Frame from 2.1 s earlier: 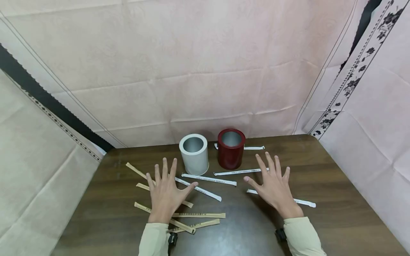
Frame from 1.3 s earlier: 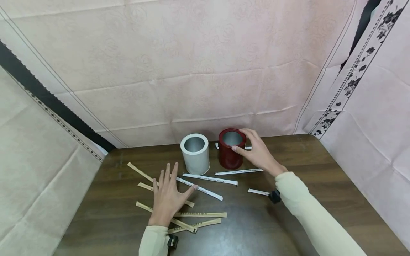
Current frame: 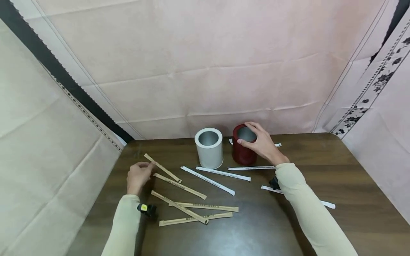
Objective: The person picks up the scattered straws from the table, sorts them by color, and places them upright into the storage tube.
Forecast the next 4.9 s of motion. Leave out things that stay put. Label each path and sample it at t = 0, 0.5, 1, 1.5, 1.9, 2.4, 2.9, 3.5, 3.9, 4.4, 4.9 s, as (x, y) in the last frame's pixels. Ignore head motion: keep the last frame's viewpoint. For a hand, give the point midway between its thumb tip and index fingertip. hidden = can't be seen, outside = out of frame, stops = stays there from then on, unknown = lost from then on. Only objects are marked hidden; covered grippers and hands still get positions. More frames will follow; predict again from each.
brown paper-wrapped straw: (163, 168) (162, 171) (160, 168) (162, 151) (175, 139) (189, 120) (212, 109) (244, 120) (252, 132) (255, 137) (255, 137)
left hand: (151, 164) (153, 166) (156, 164) (152, 142) (166, 127) (185, 113) (209, 104) (243, 116) (252, 130) (236, 129) (180, 157)

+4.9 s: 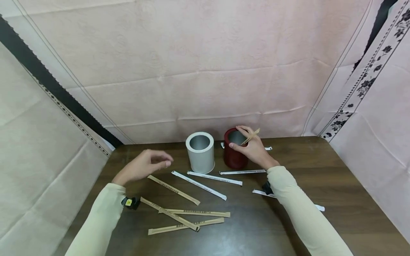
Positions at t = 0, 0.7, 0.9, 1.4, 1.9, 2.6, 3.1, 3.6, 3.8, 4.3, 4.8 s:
brown paper-wrapped straw: (174, 190) (174, 190) (173, 190) (170, 185) (187, 149) (213, 105) (226, 116) (227, 129) (230, 134) stops
left hand: (171, 163) (171, 189) (170, 190) (171, 186) (187, 151) (210, 97) (225, 109) (226, 123) (227, 129) (216, 121) (182, 172)

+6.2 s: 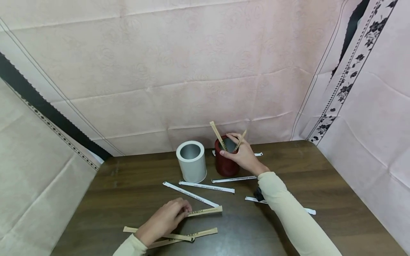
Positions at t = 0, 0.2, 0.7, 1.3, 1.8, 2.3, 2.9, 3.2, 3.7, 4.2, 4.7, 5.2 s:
brown paper-wrapped straw: (187, 215) (188, 204) (195, 149) (211, 112) (218, 131) (219, 144) stops
brown paper-wrapped straw: (159, 234) (159, 234) (159, 234) (159, 234) (159, 234) (159, 234) (159, 234) (159, 234) (159, 234) (158, 229) (163, 217) (189, 168)
left hand: (188, 213) (189, 202) (195, 149) (211, 110) (217, 132) (220, 147) (200, 149) (176, 172) (162, 218) (165, 230) (168, 219) (190, 170)

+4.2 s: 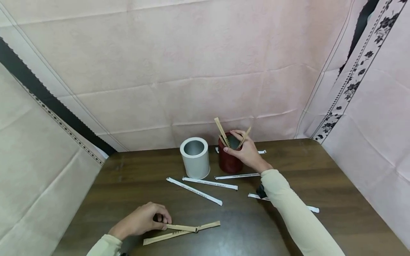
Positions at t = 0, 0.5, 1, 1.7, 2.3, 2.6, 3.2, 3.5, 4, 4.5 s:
brown paper-wrapped straw: (163, 225) (168, 214) (194, 165) (210, 104) (231, 117) (234, 130) (232, 135) stops
left hand: (169, 226) (171, 215) (194, 167) (210, 102) (231, 111) (234, 128) (230, 127) (212, 121) (187, 185) (182, 224)

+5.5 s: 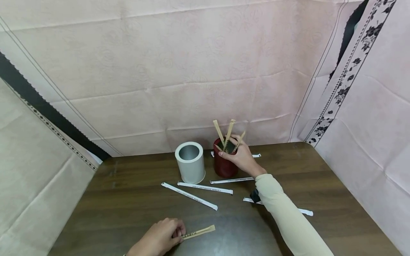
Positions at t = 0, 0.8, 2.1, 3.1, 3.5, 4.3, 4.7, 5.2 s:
brown paper-wrapped straw: (177, 239) (192, 164) (217, 136) (219, 143) stops
left hand: (181, 239) (193, 162) (216, 137) (197, 135) (193, 148) (197, 147) stops
right hand: (219, 145) (220, 145) (221, 144) (221, 145) (221, 145) (221, 147) (236, 149) (241, 146)

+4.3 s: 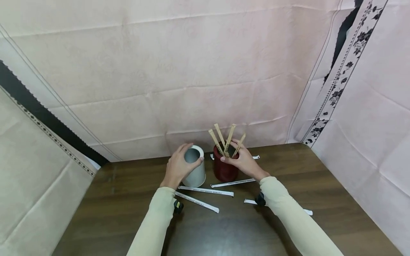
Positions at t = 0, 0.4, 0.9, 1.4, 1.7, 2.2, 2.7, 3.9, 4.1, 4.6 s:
white paper-wrapped straw: (235, 159) (235, 159) (235, 159) (235, 159) (237, 158) (257, 162) (270, 148) (200, 129) (192, 136) (186, 154)
right hand: (221, 149) (236, 152) (241, 148) (239, 154) (239, 159) (251, 162) (268, 149) (197, 127) (189, 133) (181, 154)

